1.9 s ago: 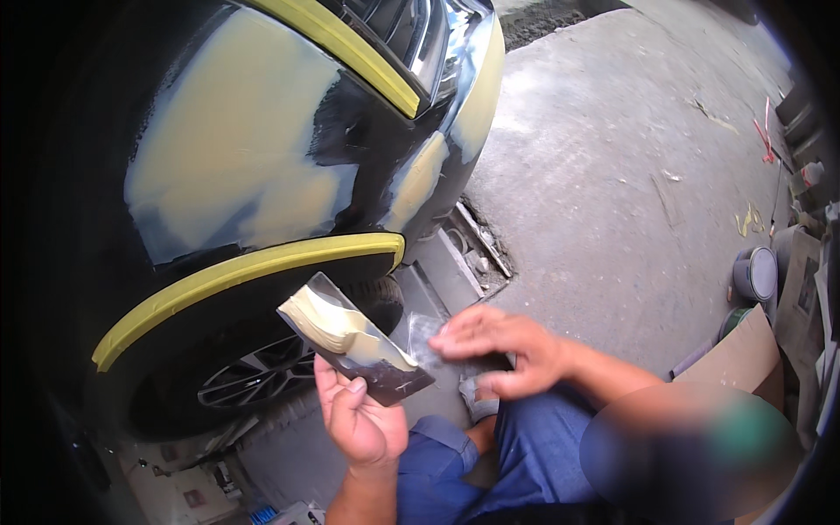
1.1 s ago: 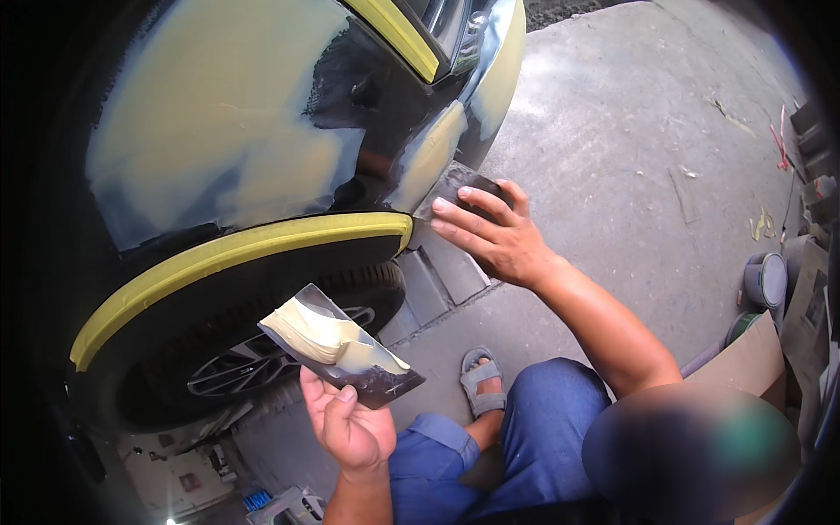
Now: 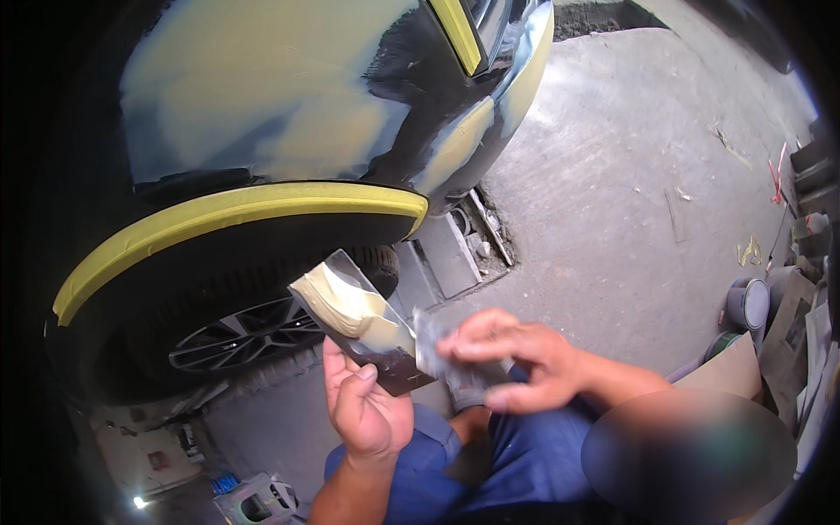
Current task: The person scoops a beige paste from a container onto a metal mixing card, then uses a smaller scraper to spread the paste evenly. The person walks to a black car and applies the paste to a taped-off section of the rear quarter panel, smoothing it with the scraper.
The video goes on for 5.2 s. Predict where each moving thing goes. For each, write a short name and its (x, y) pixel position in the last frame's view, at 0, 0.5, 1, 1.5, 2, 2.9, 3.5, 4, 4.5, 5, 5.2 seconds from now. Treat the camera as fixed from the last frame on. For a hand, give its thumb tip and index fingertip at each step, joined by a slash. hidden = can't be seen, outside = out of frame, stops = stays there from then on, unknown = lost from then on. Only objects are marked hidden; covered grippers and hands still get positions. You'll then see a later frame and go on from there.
metal mixing card with beige paste: (361, 323) (353, 328) (358, 324) (357, 324) (359, 324) (364, 323) (365, 318) (361, 317) (360, 316) (388, 307) (416, 305)
small metal scraper: (455, 354) (478, 194) (480, 213) (498, 170) (476, 157) (488, 130) (508, 137) (450, 217) (519, 133) (505, 354) (540, 319)
right hand: (495, 382)/(460, 335) (479, 230)/(456, 213) (493, 257)/(477, 229) (510, 217)/(485, 185) (487, 200)/(461, 172) (516, 180)/(487, 137) (504, 177)/(514, 131) (449, 264)/(452, 208) (511, 173)/(525, 124) (519, 374)/(497, 310) (593, 361)/(580, 290)

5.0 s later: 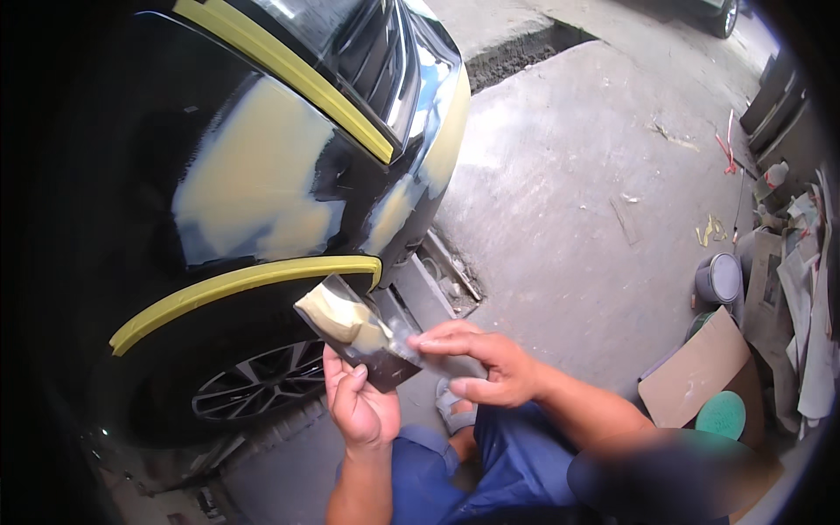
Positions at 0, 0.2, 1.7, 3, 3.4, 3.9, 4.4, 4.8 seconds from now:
metal mixing card with beige paste: (356, 332) (370, 326) (688, 40) (523, 112) (557, 41) (623, 2) (591, 14) (736, 65)
small metal scraper: (440, 354) (463, 327) (590, 119) (620, 133) (616, 146) (612, 156) (630, 162) (643, 167)
left hand: (359, 372)/(340, 322) (372, 367)/(353, 310) (562, 148)/(576, 112) (517, 166)/(499, 128) (545, 70)/(534, 46) (618, 32)/(612, 3) (585, 35)/(577, 7) (713, 122)/(718, 94)
right hand: (456, 370)/(426, 323) (513, 352)/(493, 301) (725, 83)/(705, 1) (628, 173)/(618, 126) (615, 169)/(614, 145) (625, 175)/(624, 152) (637, 202)/(634, 188) (653, 191)/(649, 174)

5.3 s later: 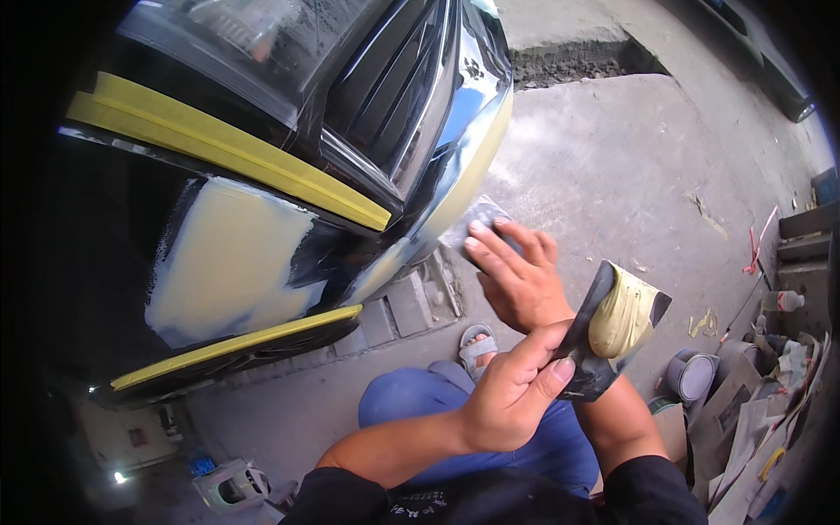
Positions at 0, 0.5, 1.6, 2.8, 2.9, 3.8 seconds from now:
metal mixing card with beige paste: (610, 331) (581, 329) (577, 307) (477, 225) (472, 222) (407, 217)
small metal scraper: (483, 232) (447, 236) (479, 199) (570, 168) (560, 188) (507, 130)
left hand: (570, 367)/(589, 326) (541, 362)/(559, 326) (536, 339)/(557, 300) (472, 270)/(466, 220) (471, 269)/(461, 214) (431, 283)/(388, 219)
right hand: (493, 273)/(476, 245) (454, 272)/(429, 250) (489, 239)/(459, 214) (570, 209)/(561, 166) (566, 238)/(561, 189) (516, 161)/(496, 139)

